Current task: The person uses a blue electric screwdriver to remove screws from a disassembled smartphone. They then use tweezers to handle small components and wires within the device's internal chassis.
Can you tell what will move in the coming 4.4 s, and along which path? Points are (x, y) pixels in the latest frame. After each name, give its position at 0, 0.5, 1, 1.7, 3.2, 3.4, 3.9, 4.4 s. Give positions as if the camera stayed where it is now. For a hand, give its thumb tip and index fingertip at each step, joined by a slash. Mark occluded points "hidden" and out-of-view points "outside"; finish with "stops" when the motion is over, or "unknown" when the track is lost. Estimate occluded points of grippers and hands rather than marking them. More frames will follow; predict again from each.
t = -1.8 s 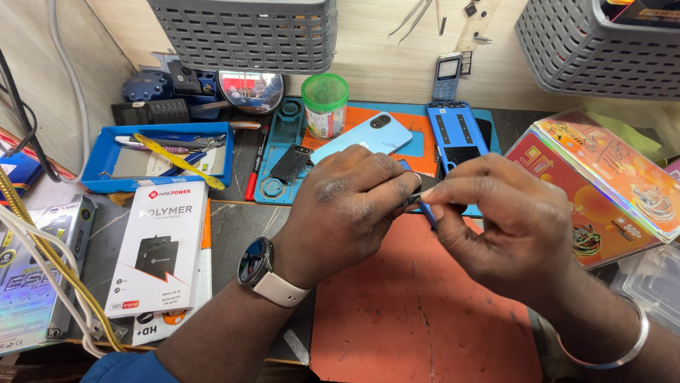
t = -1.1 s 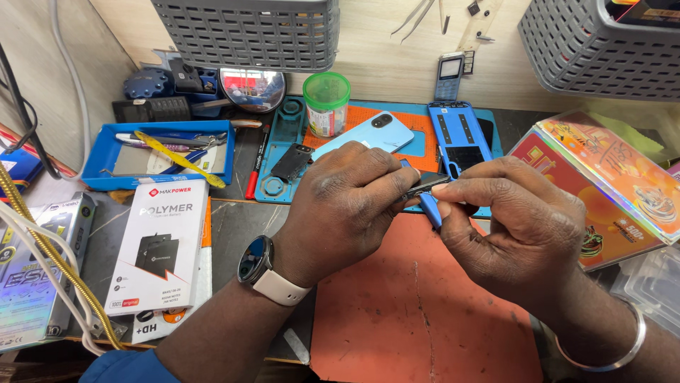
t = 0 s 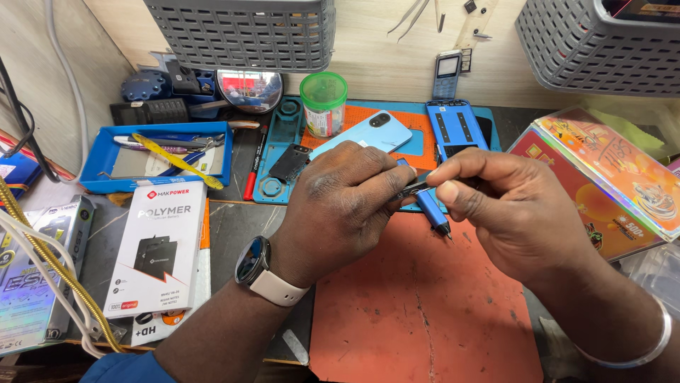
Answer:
black disassembled smartphone: (409, 190) (408, 190) (408, 191) (404, 191) (397, 172) (400, 172) (411, 191) (408, 216)
thin metal tool: (424, 184) (425, 184) (422, 185) (428, 182) (547, 110) (546, 114) (505, 152) (461, 202)
left hand: (408, 203)/(413, 179) (411, 204)/(411, 179) (409, 203)/(411, 180) (410, 203)/(409, 181) (405, 183)/(398, 161) (407, 185)/(398, 161) (418, 202)/(411, 184) (420, 222)/(418, 206)
right hand: (447, 191)/(435, 181) (441, 194)/(443, 181) (436, 197)/(435, 185) (444, 189)/(442, 181) (552, 115)/(547, 105) (549, 114)/(558, 104) (502, 155)/(543, 129) (457, 208)/(485, 185)

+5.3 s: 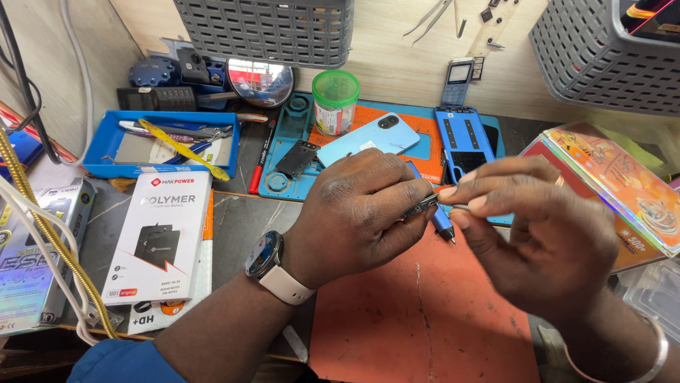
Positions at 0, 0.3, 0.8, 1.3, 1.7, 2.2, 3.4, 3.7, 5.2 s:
black disassembled smartphone: (414, 210) (417, 209) (419, 211) (417, 208) (418, 212) (420, 209) (421, 211) (422, 210) (396, 239)
thin metal tool: (461, 206) (464, 194) (458, 193) (461, 193) (462, 193) (464, 191) (458, 197) (464, 203) (467, 156)
left hand: (426, 218)/(427, 197) (428, 219)/(428, 196) (430, 219)/(435, 194) (425, 218)/(429, 191) (429, 222)/(436, 197) (430, 220)/(433, 194) (430, 219)/(432, 198) (431, 220)/(433, 197) (440, 319)/(434, 304)
right hand: (456, 212)/(480, 200) (470, 213)/(488, 198) (478, 195)/(488, 186) (473, 203)/(490, 192) (481, 196)/(493, 187) (480, 197)/(490, 188) (478, 202)/(491, 192) (472, 212)/(487, 198) (473, 160)/(474, 145)

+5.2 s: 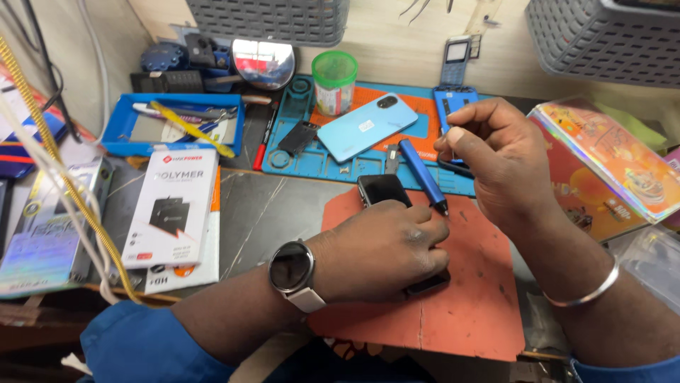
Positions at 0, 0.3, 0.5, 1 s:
left hand: (426, 277)/(420, 264) (385, 318)/(401, 304) outside outside
right hand: (456, 132)/(457, 119) (444, 138)/(447, 131) unknown

